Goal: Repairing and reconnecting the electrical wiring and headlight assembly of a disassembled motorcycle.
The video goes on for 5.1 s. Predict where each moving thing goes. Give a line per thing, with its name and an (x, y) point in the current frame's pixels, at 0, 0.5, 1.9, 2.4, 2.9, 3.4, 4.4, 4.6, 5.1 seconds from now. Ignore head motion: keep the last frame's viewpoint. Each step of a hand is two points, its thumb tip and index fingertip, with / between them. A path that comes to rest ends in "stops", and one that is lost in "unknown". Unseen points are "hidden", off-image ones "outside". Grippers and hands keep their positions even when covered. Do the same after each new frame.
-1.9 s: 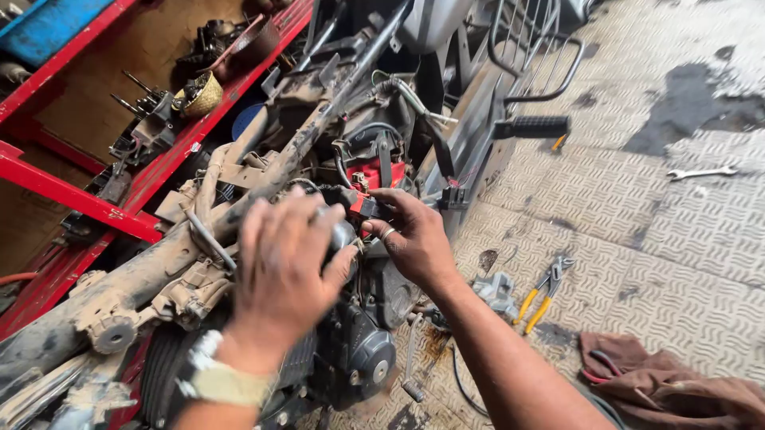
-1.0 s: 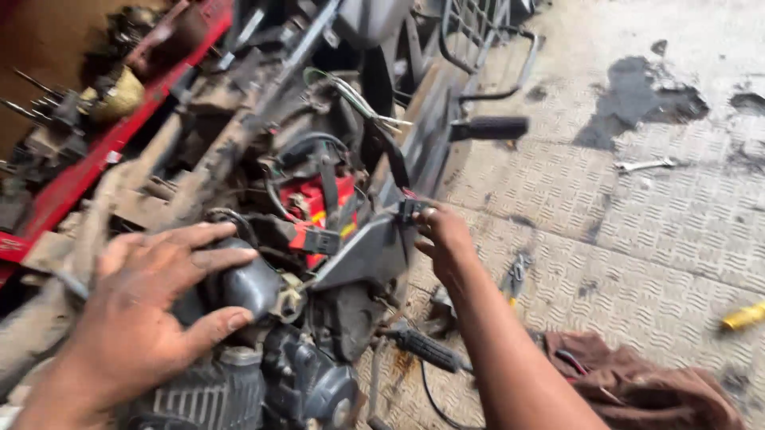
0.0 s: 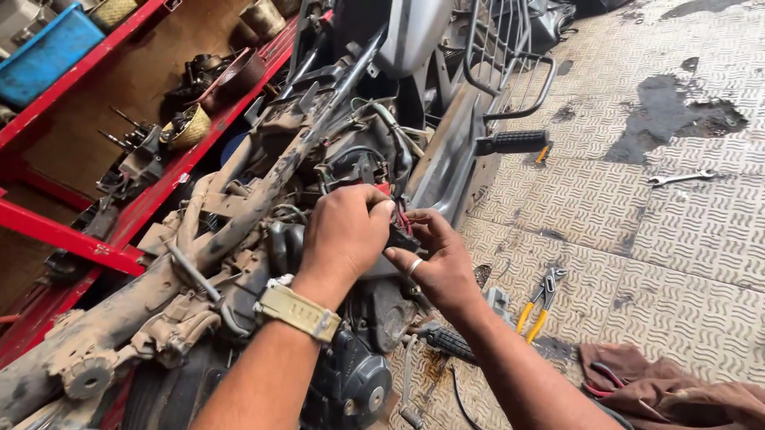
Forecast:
black fuse box on wiring harness: (403, 239) (411, 241) (407, 228) (413, 235) hidden hidden hidden hidden (411, 256)
left hand: (389, 202)/(382, 202) (401, 205)/(391, 211) (415, 234)/(403, 226) (422, 246)/(405, 214) (427, 236)/(415, 191) (435, 204)/(415, 201) (425, 234)/(423, 232) (412, 242)/(413, 234) (411, 253)/(409, 244)
right hand: (391, 254)/(401, 220) (387, 248)/(408, 218) (429, 216)/(421, 206) (416, 223)/(418, 209) (426, 222)/(437, 214) (445, 233)/(451, 225) unknown

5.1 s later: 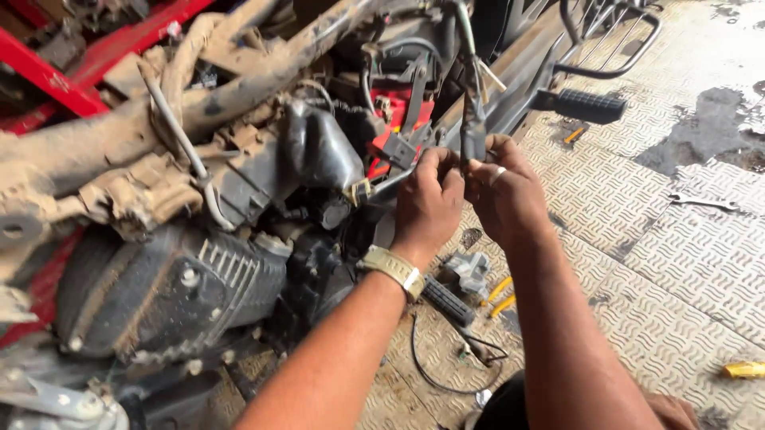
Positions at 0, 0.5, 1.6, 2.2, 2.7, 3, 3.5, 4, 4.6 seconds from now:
black fuse box on wiring harness: (459, 170) (492, 155) (482, 174) (470, 195) (468, 188) (445, 172) (420, 174) (447, 182) (454, 186)
left hand: (457, 167)/(453, 156) (483, 116)/(493, 132) (473, 137)/(484, 158) (495, 188)/(462, 147) (515, 210)/(482, 141) (452, 178)/(453, 134) (415, 156)/(444, 164) (446, 187)/(462, 174) (441, 177)/(441, 203)
right hand: (475, 161)/(479, 145) (492, 160)/(512, 119) (495, 163)/(506, 133) (490, 168)/(496, 131) (496, 166)/(496, 142) (492, 188)/(483, 144) (446, 210)/(455, 145) (615, 276)/(606, 259) (519, 376)/(514, 366)

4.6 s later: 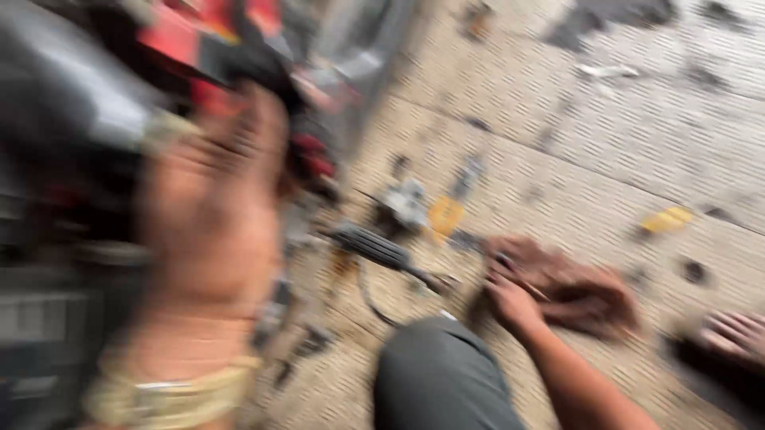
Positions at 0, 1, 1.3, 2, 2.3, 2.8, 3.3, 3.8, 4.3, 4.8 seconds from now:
black fuse box on wiring harness: (287, 119) (318, 103) (332, 93) (347, 89) (348, 80) (350, 88) (331, 56) (344, 61) (354, 63) (366, 56)
left hand: (255, 110)/(280, 150) (290, 83)/(344, 117) (296, 81)/(348, 109) (347, 103)/(362, 117) (342, 89)/(365, 90) (338, 91)/(361, 88) (303, 54)/(339, 46) (294, 50)/(357, 45) (312, 61)/(361, 56) (333, 61)/(378, 66)
right hand: (490, 295)/(484, 287) (395, 164)/(406, 117) (377, 167)/(388, 137) (494, 131)/(477, 105) (533, 103)/(516, 95) (515, 103)/(504, 77) (384, 122)/(388, 96) (382, 106)/(396, 92) (388, 106)/(397, 95) (394, 108)/(403, 97)

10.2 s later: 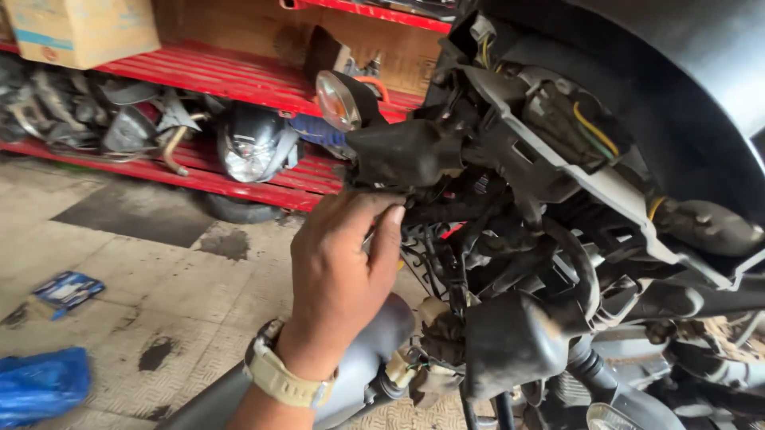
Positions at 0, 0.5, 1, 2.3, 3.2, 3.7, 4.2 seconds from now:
black rubber wiring boot: (514, 344) (514, 344) (513, 311) (550, 343) (554, 311) (571, 313) (573, 318)
left hand: (398, 209)/(398, 198) (438, 229)/(418, 201) (506, 338)/(480, 273) (475, 358)/(476, 306) (523, 389)/(520, 335) (525, 394)/(518, 365) (500, 375)/(499, 359)

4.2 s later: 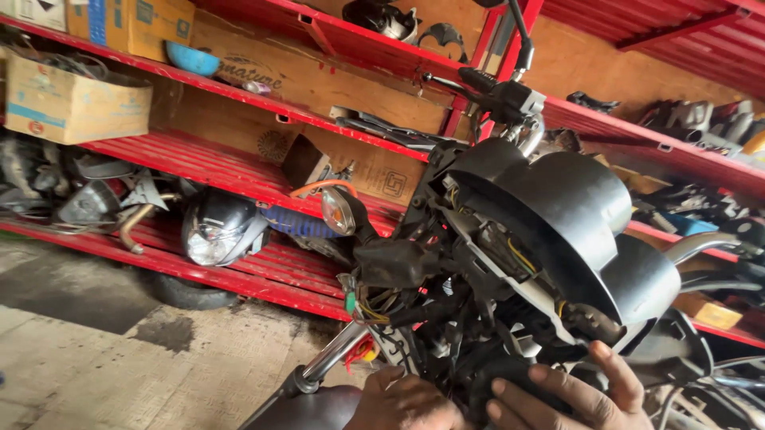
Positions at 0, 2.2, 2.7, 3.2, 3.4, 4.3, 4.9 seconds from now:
black rubber wiring boot: (502, 376) (485, 386) (485, 386) (485, 386) (485, 386) hidden hidden
right hand: (519, 401)/(494, 396) (506, 272)/(464, 170) (480, 278)/(433, 171) (481, 276)/(442, 187) (483, 278)/(447, 180) (515, 292)/(478, 190) (500, 294)/(456, 183)

